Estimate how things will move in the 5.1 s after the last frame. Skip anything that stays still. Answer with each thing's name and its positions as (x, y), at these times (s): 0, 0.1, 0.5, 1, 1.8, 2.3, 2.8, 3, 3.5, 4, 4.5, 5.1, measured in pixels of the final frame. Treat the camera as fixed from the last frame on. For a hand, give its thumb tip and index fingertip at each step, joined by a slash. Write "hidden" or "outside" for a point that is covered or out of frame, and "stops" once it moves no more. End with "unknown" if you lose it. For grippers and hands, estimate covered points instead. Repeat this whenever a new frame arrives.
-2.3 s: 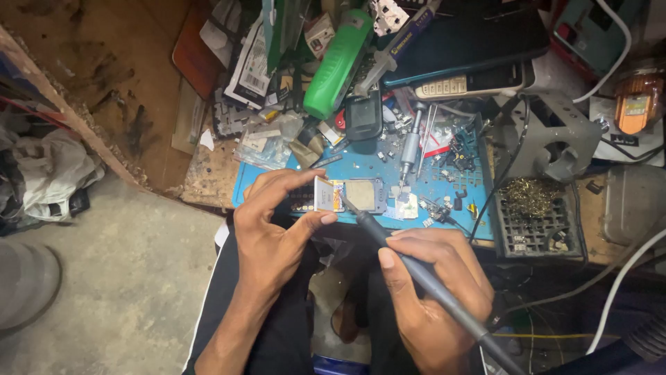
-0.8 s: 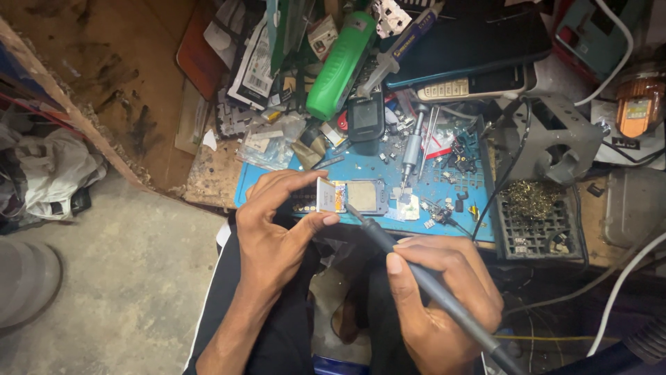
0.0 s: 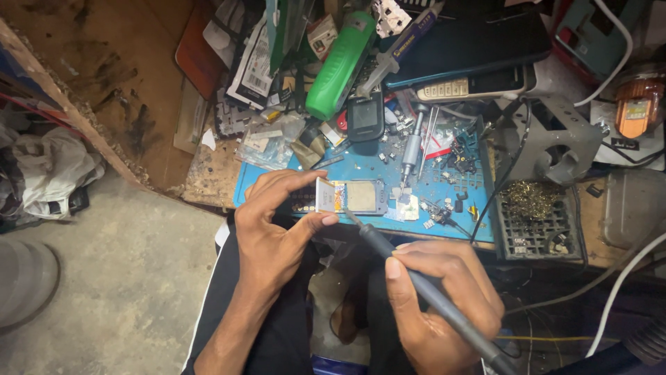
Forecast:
right hand: (393, 257)/(404, 255) (393, 259)/(403, 258) (394, 261)/(408, 259) (395, 261)/(408, 259) (384, 255)/(397, 254) (383, 251)/(396, 251) (388, 250)/(399, 245) (384, 247)/(398, 245) (382, 245)/(396, 243) (389, 247)/(400, 245) (390, 249)/(400, 249) (390, 253)/(404, 254)

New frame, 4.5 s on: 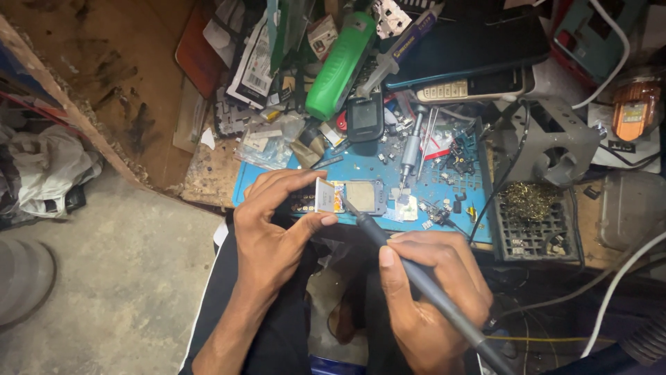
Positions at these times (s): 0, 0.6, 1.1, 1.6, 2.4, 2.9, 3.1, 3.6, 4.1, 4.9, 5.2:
dark grey soldering iron: (428, 285) (424, 289) (425, 292) (422, 293) (419, 294) (427, 291) (422, 293) (418, 293) (416, 294) (419, 291) (421, 288)

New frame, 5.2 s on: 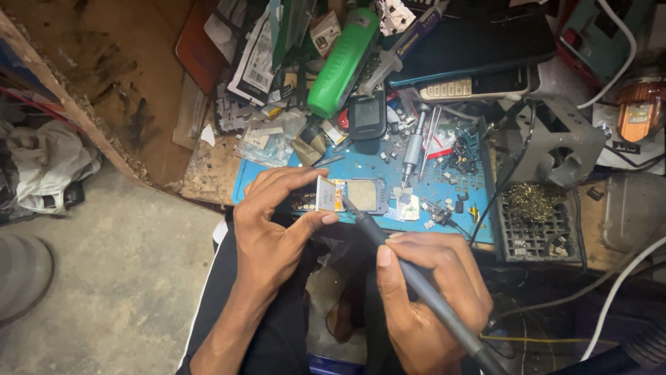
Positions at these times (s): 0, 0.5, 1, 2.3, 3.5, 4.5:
right hand: (385, 246)/(398, 247) (381, 239)/(394, 237) (381, 244)/(394, 244) (385, 257)/(400, 259) (386, 243)/(397, 243) (386, 262)/(399, 261)

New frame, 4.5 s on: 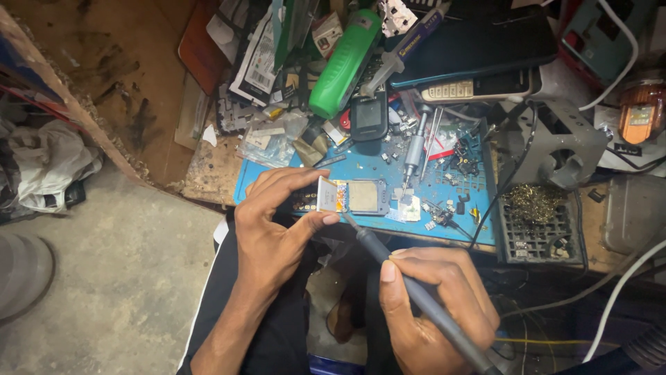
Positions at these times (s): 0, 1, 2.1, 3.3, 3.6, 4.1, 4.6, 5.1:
dark grey soldering iron: (419, 295) (422, 297) outside (631, 267) (622, 256) stops
right hand: (387, 263)/(401, 262) (388, 261)/(401, 260) (620, 246)/(637, 248) (563, 215)/(625, 206) (569, 239)/(623, 223) (499, 291)/(517, 297) (420, 276)/(421, 265) (369, 173)/(355, 157)

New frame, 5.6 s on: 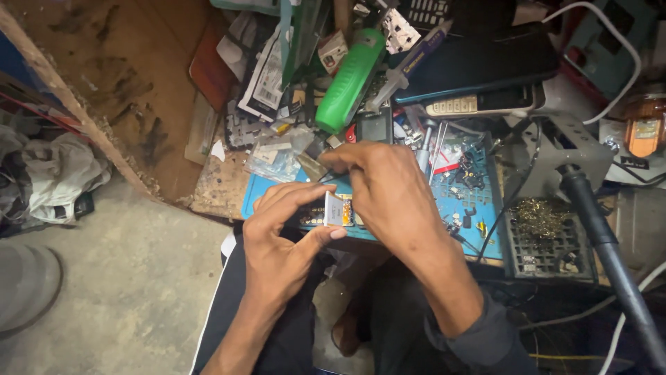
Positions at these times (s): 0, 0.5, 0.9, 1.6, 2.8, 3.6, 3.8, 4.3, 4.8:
small brownish cleaning cloth: (312, 164) (311, 163) (310, 163) (352, 141) (396, 204) (417, 210) (398, 213) (379, 214) (372, 210)
right hand: (356, 167)/(330, 151) (332, 162)/(336, 149) (327, 168)/(335, 158) (366, 156)/(374, 157) (398, 221)/(412, 194) (416, 219)/(422, 202) (409, 225)/(406, 206) (391, 226)/(388, 207) (384, 223)/(383, 203)

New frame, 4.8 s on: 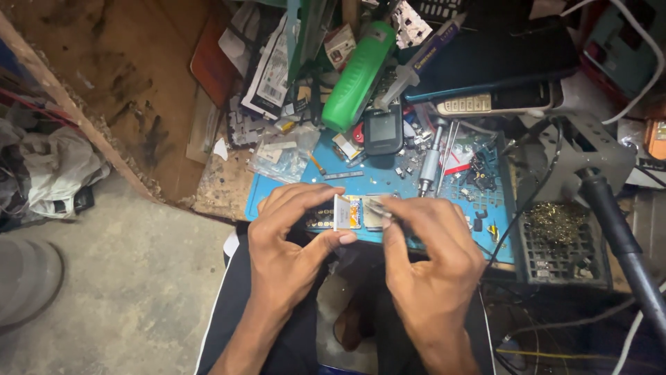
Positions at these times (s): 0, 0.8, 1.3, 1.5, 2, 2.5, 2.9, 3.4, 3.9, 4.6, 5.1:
small brownish cleaning cloth: (378, 209) (357, 215) (355, 222) (354, 225) (367, 210) (353, 224) (359, 210) (354, 216) (354, 220) (353, 220) (353, 228)
right hand: (390, 224)/(390, 203) (373, 229)/(368, 205) (363, 238)/(358, 213) (358, 243)/(357, 218) (373, 227)/(372, 201) (355, 240)/(354, 215) (366, 225)/(368, 203) (362, 233)/(363, 210) (360, 237)/(357, 213) (358, 235)/(355, 211) (358, 242)/(357, 221)

